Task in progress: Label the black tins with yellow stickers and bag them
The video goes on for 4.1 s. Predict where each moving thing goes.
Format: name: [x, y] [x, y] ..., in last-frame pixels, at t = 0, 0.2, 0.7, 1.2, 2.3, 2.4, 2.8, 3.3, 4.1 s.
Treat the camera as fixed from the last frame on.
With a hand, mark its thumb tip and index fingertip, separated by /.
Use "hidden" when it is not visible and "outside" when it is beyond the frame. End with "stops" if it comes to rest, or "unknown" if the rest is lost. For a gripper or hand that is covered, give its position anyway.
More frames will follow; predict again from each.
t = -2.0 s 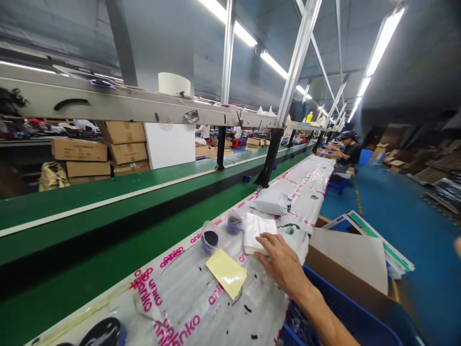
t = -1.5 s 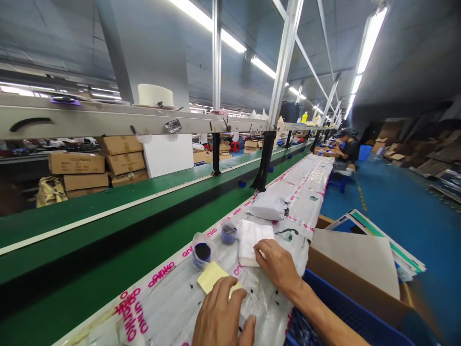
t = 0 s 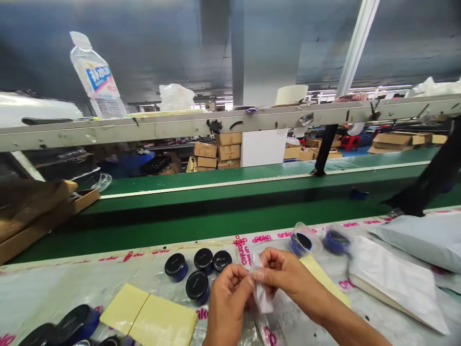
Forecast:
black and blue round tin: [223, 260] [223, 260] [223, 260] [223, 260] [232, 259] [231, 258] [230, 258] [230, 253] [248, 249]
small clear plastic bag: [261, 286] [246, 289] [215, 262] [219, 246] [227, 259] [226, 259] [226, 257] [228, 253] [245, 250]
left hand: [254, 273]/[248, 282] [241, 275]/[234, 282] [193, 267]/[198, 265] [206, 255]/[213, 254] [217, 272]/[223, 276] [219, 274]/[224, 276] [215, 272]/[222, 274] [217, 268]/[224, 271] [228, 250]/[234, 247]
right hand: [256, 274]/[265, 273] [243, 268]/[251, 268] [232, 258]/[231, 256] [233, 246]/[230, 247] [248, 274]/[242, 269] [249, 276]/[242, 270] [245, 271]/[243, 270] [241, 270]/[239, 269] [256, 233]/[249, 231]

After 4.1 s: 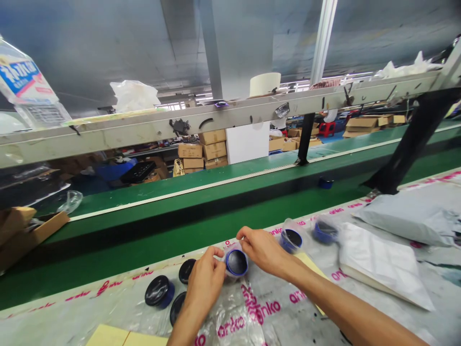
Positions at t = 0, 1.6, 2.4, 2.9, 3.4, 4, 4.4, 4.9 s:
small clear plastic bag: hidden hidden [367, 257] [390, 257] [293, 253] [198, 249] [187, 251] [190, 260]
right hand: [244, 239]/[238, 238] [363, 264]/[356, 258] [370, 254]/[364, 259] [389, 249]/[386, 254] [299, 256]/[293, 259] [211, 245]/[207, 248] [198, 247]/[193, 249] [204, 265]/[204, 268]

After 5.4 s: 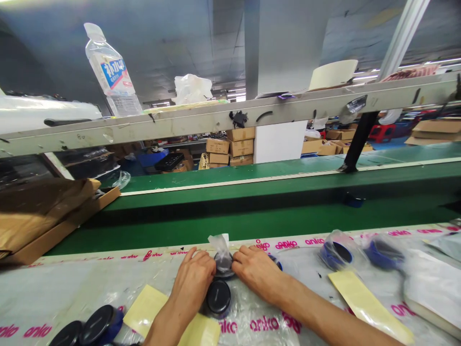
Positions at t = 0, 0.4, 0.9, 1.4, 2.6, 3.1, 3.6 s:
black and blue round tin: [224, 265] [225, 254] [226, 240] [229, 252] [248, 258] stops
small clear plastic bag: [221, 253] [224, 243] [226, 238] [228, 249] [249, 256] stops
left hand: [206, 273]/[215, 278] [213, 262]/[218, 265] [213, 239]/[214, 243] [214, 243]/[217, 243] unknown
right hand: [238, 272]/[237, 274] [234, 261]/[233, 260] [237, 230]/[235, 231] [241, 241]/[233, 238] outside unknown

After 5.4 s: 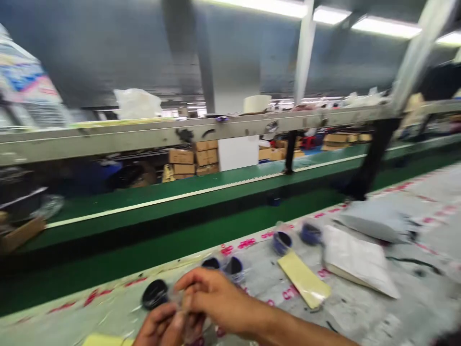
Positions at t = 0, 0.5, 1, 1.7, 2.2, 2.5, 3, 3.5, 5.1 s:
black and blue round tin: [177, 330] [177, 330] [177, 330] [177, 330] [177, 330] [177, 330] [180, 332] [184, 323] [187, 319]
small clear plastic bag: [181, 309] [178, 315] [184, 321] [174, 290] [173, 308] [176, 316] [181, 326] [186, 314] [191, 317]
right hand: [176, 311]/[172, 296] [174, 313]/[171, 302] [169, 317]/[177, 299] [192, 275]/[183, 279] [188, 299]/[190, 304] [196, 310]/[198, 313] [203, 323]/[199, 328] [205, 335]/[205, 341] [201, 295]/[201, 300]

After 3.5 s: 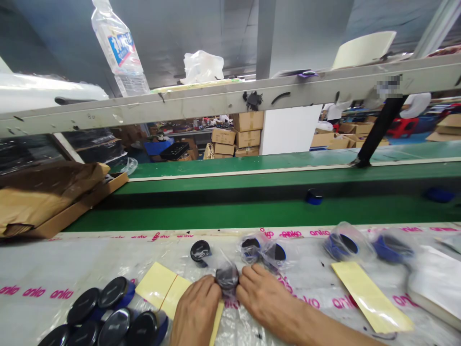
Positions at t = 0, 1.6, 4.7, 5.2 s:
black and blue round tin: [227, 277] [229, 275] [262, 286] [262, 286]
small clear plastic bag: [223, 269] [228, 273] [263, 288] [263, 288]
small clear plastic bag: hidden hidden [366, 275] [225, 291]
left hand: [210, 297]/[219, 302] [217, 269]/[213, 279] [326, 302]/[301, 271] [212, 275]/[206, 283]
right hand: [245, 294]/[244, 299] [245, 261]/[244, 266] [366, 268]/[365, 278] [209, 267]/[219, 271]

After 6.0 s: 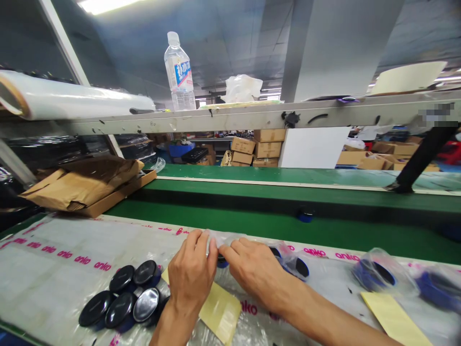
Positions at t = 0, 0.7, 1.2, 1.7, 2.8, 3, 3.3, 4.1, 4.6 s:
black and blue round tin: [222, 259] [222, 259] [222, 259] [222, 256] [219, 241] [218, 239] [217, 236] [235, 241] [235, 245]
small clear plastic bag: [222, 240] [217, 227] [218, 236] [220, 251] [219, 233] [218, 231] [214, 230] [234, 237] [236, 241]
left hand: [210, 241]/[210, 236] [204, 232]/[207, 229] [205, 245]/[208, 246] [207, 261]/[213, 266] [208, 246]/[212, 246] [207, 247]/[211, 248] [210, 243]/[212, 246] [237, 246]/[234, 230] [232, 233]/[233, 238]
right hand: [235, 259]/[225, 258] [230, 225]/[228, 226] [231, 238]/[228, 235] [233, 255]/[233, 256] [225, 244]/[229, 245] [226, 246]/[229, 242] [225, 232]/[228, 230] [245, 230]/[240, 227] [247, 254]/[244, 254]

